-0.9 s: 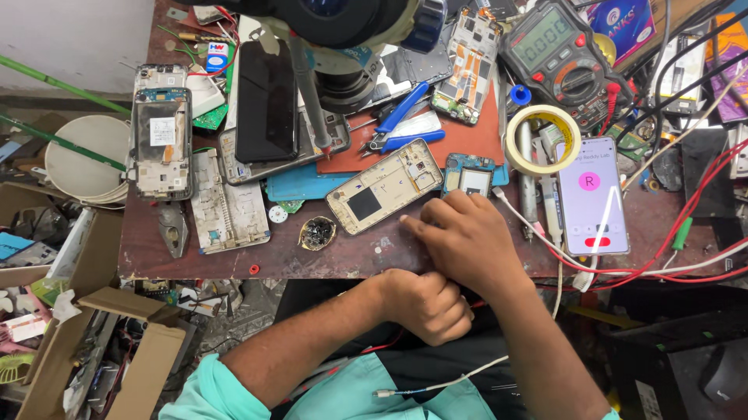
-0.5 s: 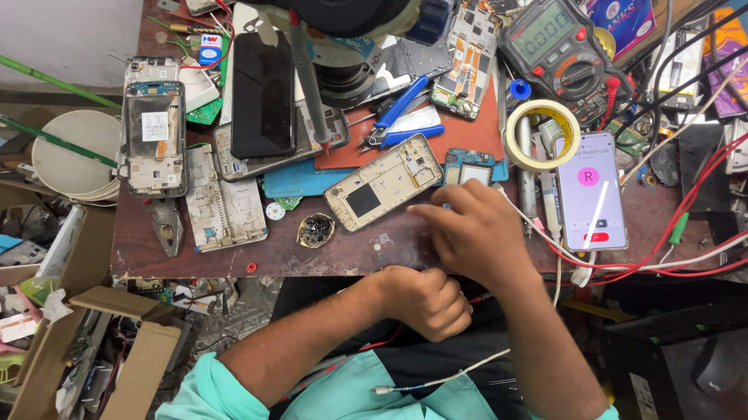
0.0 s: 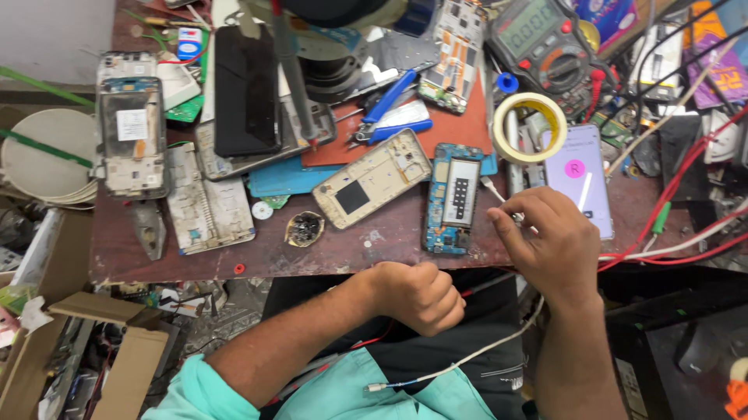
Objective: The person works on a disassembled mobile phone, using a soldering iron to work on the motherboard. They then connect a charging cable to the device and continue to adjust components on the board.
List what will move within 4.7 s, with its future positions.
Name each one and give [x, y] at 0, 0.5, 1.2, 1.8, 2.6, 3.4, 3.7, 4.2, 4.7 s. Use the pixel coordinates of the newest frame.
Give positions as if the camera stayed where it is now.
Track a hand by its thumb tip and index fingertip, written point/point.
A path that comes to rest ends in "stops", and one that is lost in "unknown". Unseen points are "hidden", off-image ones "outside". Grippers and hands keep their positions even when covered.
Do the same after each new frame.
tiny metal phone component: hidden hidden hidden hidden hidden hidden [474, 255] [470, 242] [461, 227]
left hand: [457, 293]/[434, 297] [464, 290]/[439, 296] [467, 291]/[441, 295] [473, 287]/[442, 292] [474, 287]/[447, 288] [480, 272]/[464, 268] [464, 258]/[471, 252] [461, 249]/[458, 245] [431, 216]/[432, 218]
right hand: [491, 210]/[505, 209] [523, 265]/[525, 254] [480, 257]/[489, 256] [579, 239]/[584, 243] [513, 237]/[508, 221] [495, 251]/[501, 243] [484, 261]/[488, 253] [491, 225]/[483, 218] [518, 203]/[513, 193]

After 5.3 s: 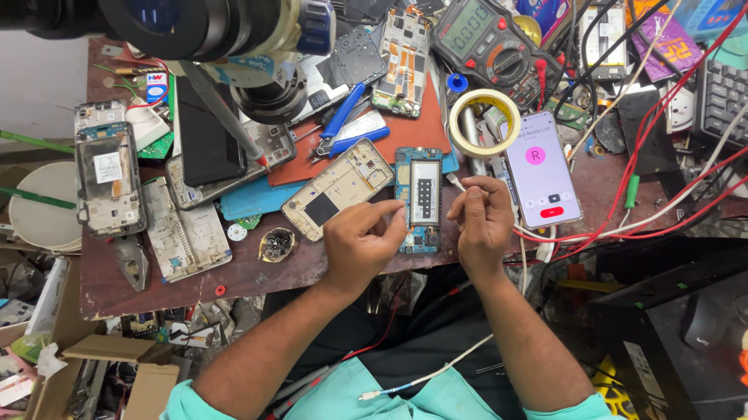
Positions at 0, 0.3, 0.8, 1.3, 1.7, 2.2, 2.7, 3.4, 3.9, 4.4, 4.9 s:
tiny metal phone component: [404, 205] [412, 211] [410, 217] [419, 218] [414, 213] [416, 216] [416, 217] [418, 221] [420, 219] [415, 221] [413, 219]
left hand: [400, 214]/[399, 205] [408, 216]/[404, 209] [409, 222]/[405, 217] [415, 225]/[416, 217] [414, 222]/[412, 215] [409, 220]/[407, 213] [411, 219]/[409, 211] [413, 222]/[410, 216] [414, 223]/[408, 220] [415, 222]/[410, 220] [411, 221]/[403, 220]
right hand: [474, 191]/[468, 184] [463, 195]/[458, 187] [416, 219]/[421, 211] [424, 218]/[428, 215] [418, 216]/[421, 209] [421, 223]/[423, 211] [417, 224]/[420, 214] [422, 225]/[422, 217] [420, 225]/[421, 213] [420, 225]/[423, 221] [421, 226]/[419, 219]

